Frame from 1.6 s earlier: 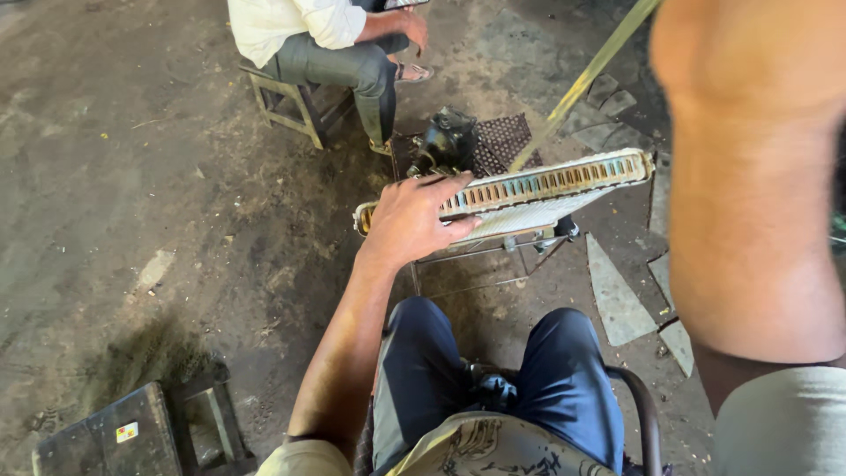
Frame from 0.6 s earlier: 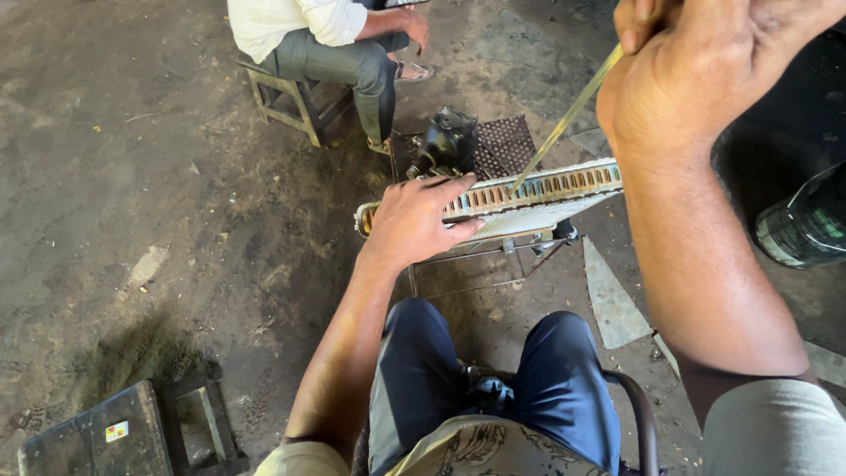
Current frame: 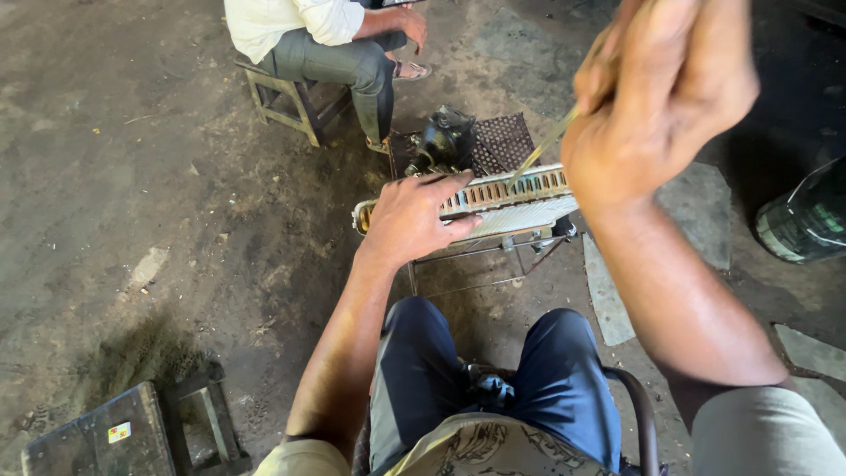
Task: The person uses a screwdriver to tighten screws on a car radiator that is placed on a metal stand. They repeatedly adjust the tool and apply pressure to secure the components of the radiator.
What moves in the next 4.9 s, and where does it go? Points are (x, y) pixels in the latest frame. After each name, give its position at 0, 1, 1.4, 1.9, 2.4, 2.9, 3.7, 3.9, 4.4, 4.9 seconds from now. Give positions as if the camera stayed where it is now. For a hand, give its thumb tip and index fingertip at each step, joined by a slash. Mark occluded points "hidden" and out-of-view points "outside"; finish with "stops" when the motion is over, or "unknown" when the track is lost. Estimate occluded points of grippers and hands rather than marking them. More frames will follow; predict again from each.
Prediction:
long thin screwdriver-like rod with orange band: (562, 127) (535, 136) (525, 158) (534, 158) (535, 133) (531, 146) stops
left hand: (477, 224)/(468, 178) (479, 223)/(471, 176) (477, 222)/(470, 175) (478, 223)/(470, 177) (478, 220)/(470, 174) (474, 222)/(469, 159) (459, 175)/(468, 152) (467, 179)/(468, 158) (469, 182)/(467, 162) (471, 183)/(466, 167)
right hand: (659, 13)/(626, 17) (507, 169)/(508, 159) (511, 187)/(522, 133) (521, 169)/(523, 145) (548, 110)/(547, 87) (522, 149)/(518, 129) (517, 139)/(513, 122) (521, 141)/(519, 126) (523, 128)/(519, 113) (535, 122)/(530, 104)

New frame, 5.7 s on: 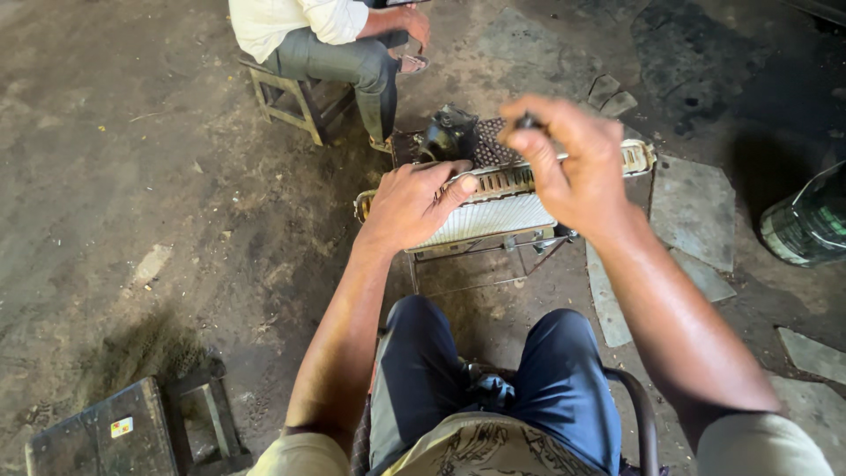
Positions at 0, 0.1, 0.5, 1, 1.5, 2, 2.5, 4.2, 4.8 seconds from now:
car radiator core: (504, 197) (503, 198) (502, 197) (501, 197) (503, 200) (506, 198) (518, 184) (524, 185) (516, 198)
long thin screwdriver-like rod with orange band: (524, 131) (528, 141) (541, 116) (531, 137) (519, 131) (544, 124) (544, 133) hidden (517, 134)
left hand: (474, 182)/(468, 170) (474, 183)/(467, 169) (478, 192)/(466, 172) (479, 192)/(467, 170) (477, 193)/(465, 175) (480, 220)/(469, 170) (480, 207)/(477, 150) (489, 189)/(467, 142) (472, 207)/(452, 157)
right hand: (516, 126)/(511, 107) (518, 139)/(515, 121) (546, 95)/(543, 72) (523, 136)/(519, 120) (510, 130)/(503, 110) (553, 106)/(547, 77) (547, 139)/(535, 113) (557, 111)/(555, 117) (517, 142)/(516, 114)

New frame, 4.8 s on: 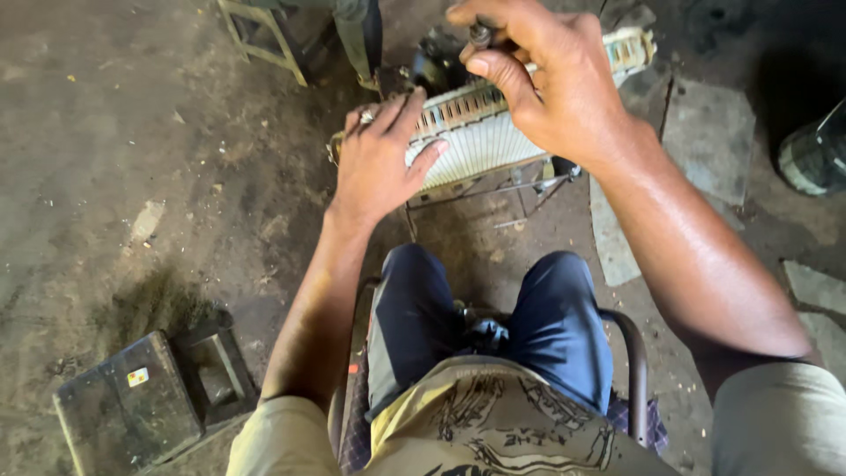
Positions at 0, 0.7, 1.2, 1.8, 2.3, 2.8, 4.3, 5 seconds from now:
car radiator core: (486, 126) (476, 131) (476, 131) (471, 132) (477, 131) (478, 128) (477, 124) (486, 119)
long thin screwdriver-like rod with orange band: (477, 42) (473, 55) (471, 71) outside (472, 28) outside (448, 21) (441, 35)
left hand: (446, 144)/(420, 88) (490, 329)/(497, 307) (499, 348)/(496, 344) (473, 125)/(448, 84) (487, 3)/(467, 6) (496, 83)/(483, 54) (442, 99)/(436, 32) (441, 74)/(418, 15)
right hand: (478, 53)/(473, 15) (462, 56)/(451, 18) (461, 97)/(470, 86) (464, 28)/outside (477, 105)/(472, 71) outside (455, 93)/(459, 76) (470, 126)/(466, 77)

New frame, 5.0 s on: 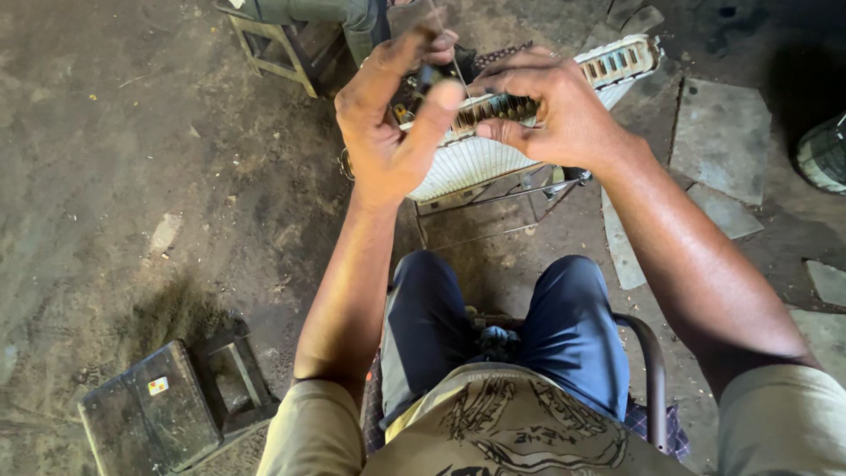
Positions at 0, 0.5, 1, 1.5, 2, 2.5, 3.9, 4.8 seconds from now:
long thin screwdriver-like rod with orange band: (452, 56) (450, 63) (464, 47) (464, 79) (476, 100) (477, 104) (473, 39) (463, 62)
left hand: (452, 93)/(429, 37) (467, 103)/(459, 90) (476, 85)/(468, 67) (477, 103)/(457, 70) (479, 119)/(469, 105) (482, 121)/(467, 77) (464, 118)/(459, 96) (458, 130)/(456, 100)
right hand: (480, 139)/(475, 91) (512, 117)/(488, 89) (517, 114)/(494, 73) (516, 112)/(491, 70) (516, 111)/(487, 65) (516, 113)/(490, 70) (468, 115)/(474, 94) (474, 131)/(473, 99)

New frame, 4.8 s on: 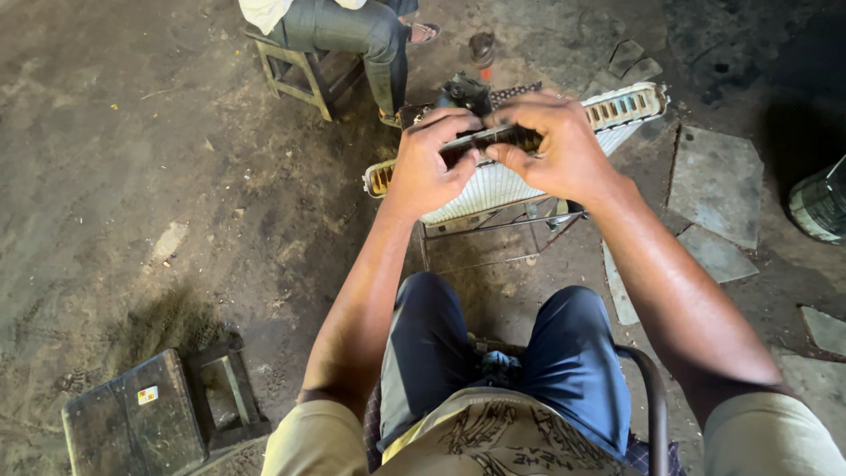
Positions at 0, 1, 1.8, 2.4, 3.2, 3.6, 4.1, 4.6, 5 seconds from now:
long thin screwdriver-like rod with orange band: (485, 90) (503, 66) (488, 116) (491, 57) (467, 82) (457, 58) (478, 121) (474, 64) (486, 90)
left hand: (475, 152)/(476, 125) (476, 159)/(475, 127) (479, 159)/(475, 125) (482, 158)/(478, 132) (483, 99)/(477, 86) (452, 19)/(452, 25) (487, 151)/(480, 143) (463, 23)/(457, 5) (494, 101)/(477, 95)
right hand: (491, 154)/(493, 124) (493, 93)/(499, 82) (488, 147)/(493, 134) (480, 72)/(493, 61) (514, 120)/(522, 121) (516, 118)/(520, 118) (515, 120)/(524, 123) (514, 117)/(522, 119) (515, 120)/(521, 116)

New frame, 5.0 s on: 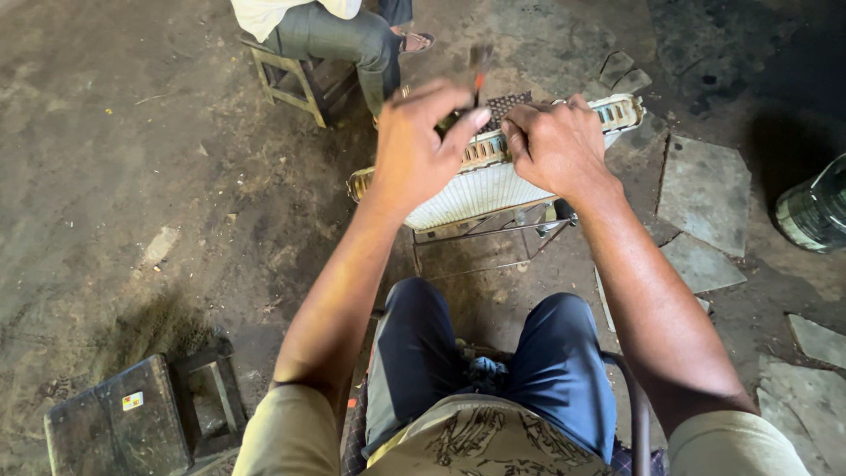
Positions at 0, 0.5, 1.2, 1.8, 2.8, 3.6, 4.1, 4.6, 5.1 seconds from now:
long thin screwdriver-like rod with orange band: (477, 99) (477, 130) (470, 118) (453, 85) (458, 83) (442, 54) (457, 58) (459, 79) (464, 126)
left hand: (485, 110)/(468, 104) (483, 153)/(476, 143) (478, 138)/(466, 132) (457, 83)/(442, 84) (468, 93)/(457, 90) (467, 123)/(461, 104) (470, 117)/(457, 105) (474, 138)/(463, 124) (445, 126)/(412, 60)
right hand: (507, 128)/(513, 124) (507, 130)/(518, 131) (508, 128)/(514, 127) (507, 130)/(517, 132) (497, 134)/(503, 116) (436, 66)/(452, 62) unknown

